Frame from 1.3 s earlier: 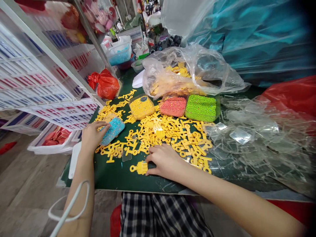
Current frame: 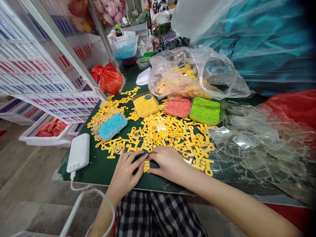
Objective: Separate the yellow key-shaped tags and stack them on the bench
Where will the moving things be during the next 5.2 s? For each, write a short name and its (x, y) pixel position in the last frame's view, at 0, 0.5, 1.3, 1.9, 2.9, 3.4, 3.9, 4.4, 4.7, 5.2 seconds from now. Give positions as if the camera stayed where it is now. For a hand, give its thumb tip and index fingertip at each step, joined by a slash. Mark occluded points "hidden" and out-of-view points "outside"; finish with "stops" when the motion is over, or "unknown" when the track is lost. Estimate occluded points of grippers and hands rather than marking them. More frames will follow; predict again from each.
left hand: (142, 163)/(149, 156) (139, 155)/(146, 151) (143, 113)/(141, 112) unknown
right hand: (147, 172)/(150, 161) (147, 173)/(150, 163) (148, 173)/(151, 164) (147, 174)/(151, 163) (145, 176)/(151, 159) (147, 173)/(152, 165) (151, 168)/(156, 159) (149, 170)/(156, 160) (149, 171)/(156, 159) (146, 162)/(158, 155)

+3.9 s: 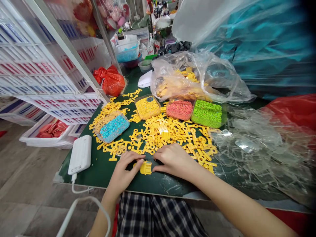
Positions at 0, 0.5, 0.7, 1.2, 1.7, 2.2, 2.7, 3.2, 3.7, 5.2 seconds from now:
left hand: (143, 160)/(146, 158) (146, 106)/(144, 107) (146, 113)/(145, 112) (149, 108)/(144, 108) (142, 159)/(143, 159) (140, 162)/(142, 161) (147, 168)/(150, 167) (144, 163)/(148, 162) stops
right hand: (153, 171)/(159, 162) (151, 173)/(159, 162) (151, 174)/(159, 161) (149, 165)/(161, 158) (184, 113)/(181, 112) (182, 115)/(181, 117) unknown

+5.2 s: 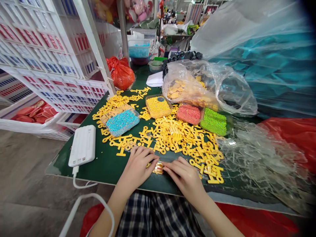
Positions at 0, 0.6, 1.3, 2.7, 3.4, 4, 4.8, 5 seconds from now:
right hand: (165, 167)/(159, 166) (201, 108)/(199, 102) (213, 130)/(211, 127) (193, 139)/(194, 141) (158, 173)/(156, 172) (159, 173)/(156, 170) (203, 131)/(200, 130) (214, 111)/(213, 109)

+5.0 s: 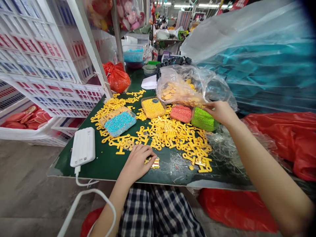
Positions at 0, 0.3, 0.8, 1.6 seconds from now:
small clear plastic cover: hidden hidden (210, 135) (155, 153)
left hand: (156, 156)/(154, 158) (156, 155)/(155, 158) (158, 156)/(156, 158) (158, 161)/(156, 148)
right hand: (202, 109)/(202, 108) (213, 118)/(211, 118) (206, 135)/(214, 135) (158, 154)/(159, 160)

